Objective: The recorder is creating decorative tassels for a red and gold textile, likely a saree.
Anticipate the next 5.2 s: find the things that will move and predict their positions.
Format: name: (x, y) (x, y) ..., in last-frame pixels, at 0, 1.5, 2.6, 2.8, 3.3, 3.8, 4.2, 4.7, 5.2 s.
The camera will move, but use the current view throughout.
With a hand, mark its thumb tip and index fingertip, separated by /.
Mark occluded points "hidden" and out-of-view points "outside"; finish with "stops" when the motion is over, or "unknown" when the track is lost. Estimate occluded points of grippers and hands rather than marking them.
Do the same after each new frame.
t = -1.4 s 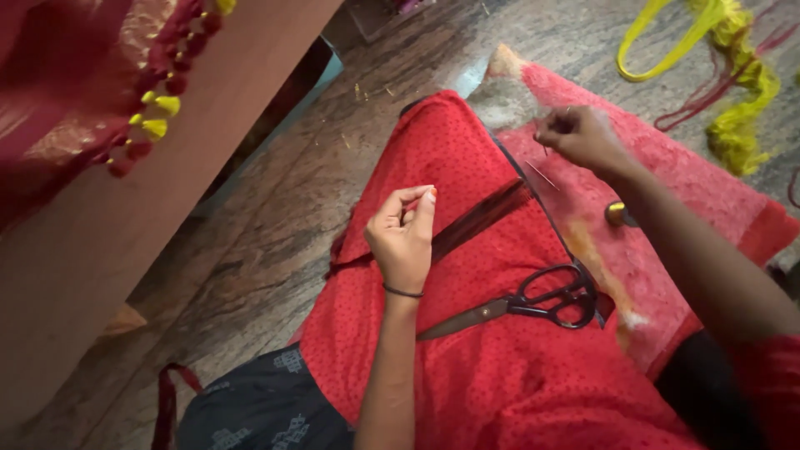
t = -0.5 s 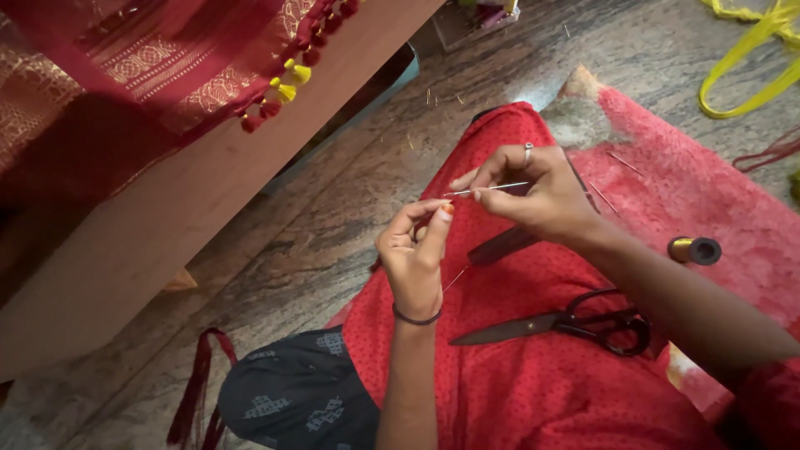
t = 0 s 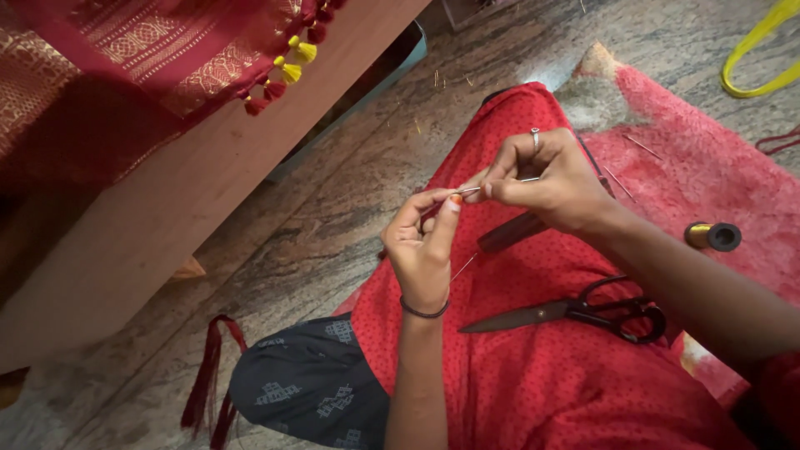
large metal needle: (492, 186) hidden hidden (467, 235) (475, 228) (484, 220) (491, 214) (477, 186) (466, 180)
dark red thread bundle: (455, 194) (435, 209) (437, 213) (432, 203) (435, 216) (454, 209) (458, 198) (389, 238) (388, 235)
left hand: (450, 202)/(451, 194) (432, 218)/(441, 214) (442, 214)/(436, 209) (436, 210)/(434, 215) (408, 199)/(422, 196) (438, 199)/(450, 204) (478, 199)/(459, 189) (455, 178)/(453, 194) (453, 183)/(447, 181)
right hand: (493, 186)/(494, 190) (458, 219)/(453, 209) (450, 197)/(450, 200) (456, 213)/(437, 200) (456, 205)/(454, 200) (465, 201)/(459, 202) (472, 171)/(467, 169) (481, 192)/(477, 185) (482, 188)/(474, 178)

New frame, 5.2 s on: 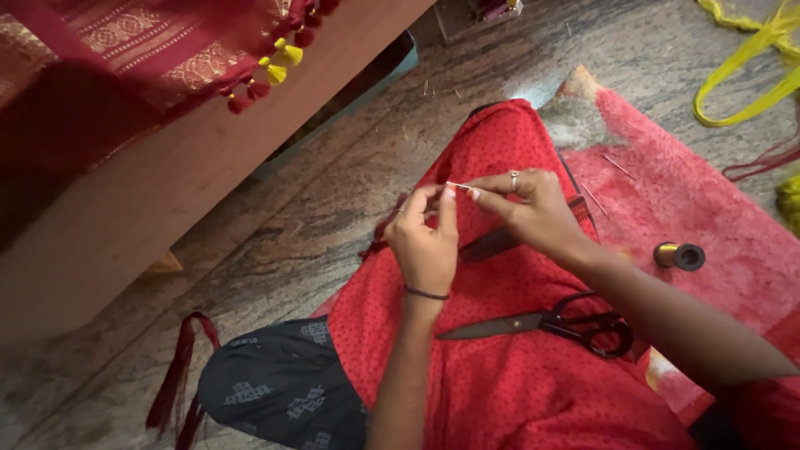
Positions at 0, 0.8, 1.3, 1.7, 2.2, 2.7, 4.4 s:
large metal needle: (461, 186) (450, 192) (433, 199) (441, 205) (434, 208) (456, 100) hidden
dark red thread bundle: (381, 235) (422, 197) (416, 205) (409, 197) (407, 197) (415, 174) (469, 73)
left hand: (449, 188)/(443, 186) (432, 210)/(439, 207) (400, 201)/(410, 200) (414, 206)/(414, 203) (414, 208)/(414, 212) (389, 282)/(390, 282) (462, 151)/(466, 138)
right hand: (476, 195)/(470, 184) (467, 198)/(464, 188) (452, 209)/(445, 198) (466, 192)/(459, 164) (445, 223)/(451, 213) (472, 116)/(473, 111) (488, 5)/(524, 11)

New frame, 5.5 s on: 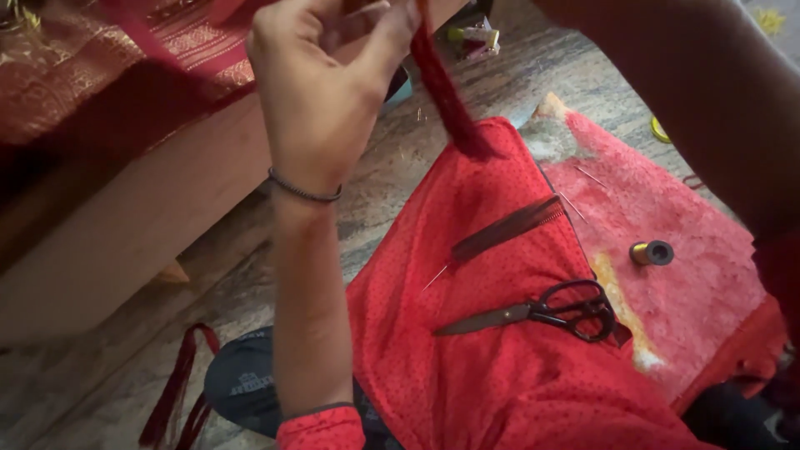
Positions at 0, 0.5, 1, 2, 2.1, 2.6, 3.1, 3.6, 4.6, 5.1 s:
dark red thread bundle: (445, 94) (444, 100) (447, 74) (474, 203) (472, 202) (468, 200) (473, 200) (473, 214) (482, 208) (465, 212)
dark brown comb: (506, 229) (506, 229) (506, 229) (523, 162) (535, 128) (524, 141) (514, 154) (503, 166) (530, 125) (504, 143)
left hand: outside (404, 9)/outside outside (432, 262)/(439, 255) (428, 260)/(436, 253) (429, 259)/(439, 257) (423, 266)/(434, 264) (433, 270)/(443, 269) (425, 270)/(432, 260) (424, 267)/(423, 250)

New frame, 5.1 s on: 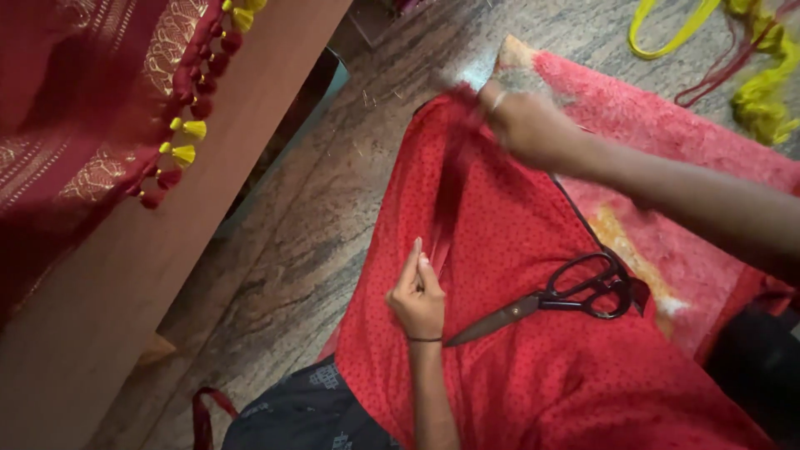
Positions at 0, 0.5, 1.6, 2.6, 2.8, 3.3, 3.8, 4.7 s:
large metal needle: hidden hidden (391, 269) (389, 267) (385, 270) (387, 272) (387, 270) (305, 127)
dark red thread bundle: (450, 185) (453, 190) (441, 196) (434, 189) (426, 201) (435, 196) (435, 196) (388, 200)
dark brown comb: (472, 100) (501, 41) hidden (494, 80) (498, 75) (509, 62) (520, 49) (506, 319)
left hand: (422, 258)/(415, 240) (407, 262)/(400, 247) (395, 272)/(389, 260) (391, 270)/(386, 260) (389, 269)/(384, 260) (389, 270)/(384, 261) (388, 268)/(385, 259) (351, 215)/(339, 185)
right hand: (489, 128)/(488, 120) (502, 84)/(516, 86) (500, 98)/(504, 90) (508, 131)/(503, 116) (481, 177)/(466, 165) (515, 104)/(499, 93) (538, 86)/(529, 89) (314, 144)/(308, 141)

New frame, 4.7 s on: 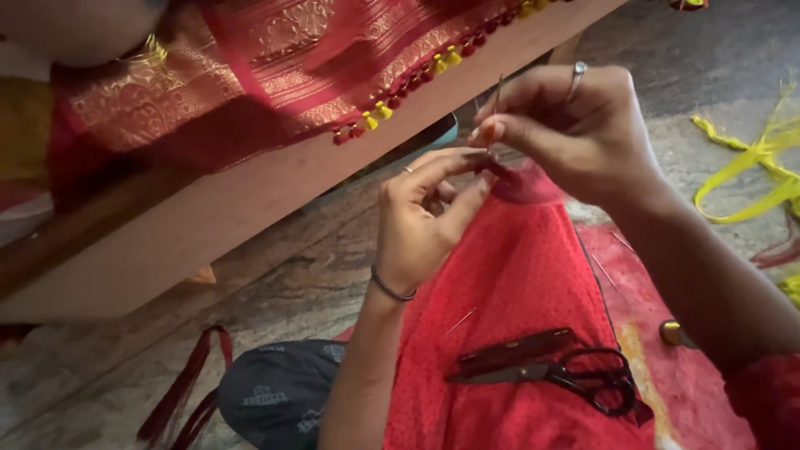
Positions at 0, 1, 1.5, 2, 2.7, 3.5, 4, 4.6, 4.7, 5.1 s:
large metal needle: (495, 110) hidden hidden hidden (335, 147) hidden hidden hidden hidden hidden
dark red thread bundle: (515, 179) (484, 115) (472, 115) (382, 199) (373, 193) (347, 195) (345, 179) (365, 202) (369, 204) (365, 183)
red and gold saree: (281, 72) (281, 72) (281, 72) (333, 59) (331, 66) (345, 61) (342, 67) (366, 70) (370, 70) (360, 65)
left hand: (484, 179)/(485, 157) (524, 220)/(534, 219) (371, 182)/(369, 172) (308, 140)/(313, 138) (316, 145)/(321, 141) (311, 138)/(327, 143) (308, 121)/(348, 140) (319, 140)/(356, 172) (322, 145)/(355, 169) (354, 157)/(352, 138)

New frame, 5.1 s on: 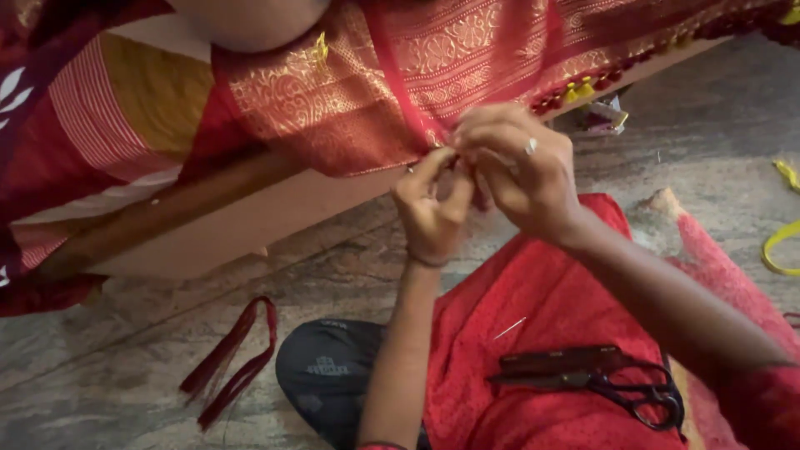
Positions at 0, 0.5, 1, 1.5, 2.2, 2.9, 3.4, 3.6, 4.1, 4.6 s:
dark red thread bundle: (480, 190) (485, 184) (463, 162) (457, 137) (445, 158) (457, 207) (449, 209) (471, 201) (441, 188) (471, 196)
red and gold saree: (444, 72) (430, 81) (398, 93) (433, 84) (417, 84) (413, 112) (419, 99) (411, 97) (385, 106) (389, 103)
left hand: (463, 164)/(463, 145) (449, 146)/(464, 139) (436, 144)/(458, 135) (435, 146)/(462, 133) (446, 151)/(434, 128) (438, 160)/(423, 165) (437, 151)/(449, 156) (451, 156)/(454, 157) (429, 144)/(442, 144) (438, 140)/(454, 142)
right hand: (478, 145)/(474, 134) (474, 94)/(468, 101) (472, 69)/(465, 78) (474, 148)/(473, 162) (489, 349)/(503, 361) (473, 168)/(465, 179) (446, 169)/(443, 164) (466, 173)/(457, 157) (444, 162)/(431, 168) (572, 370)/(568, 343)

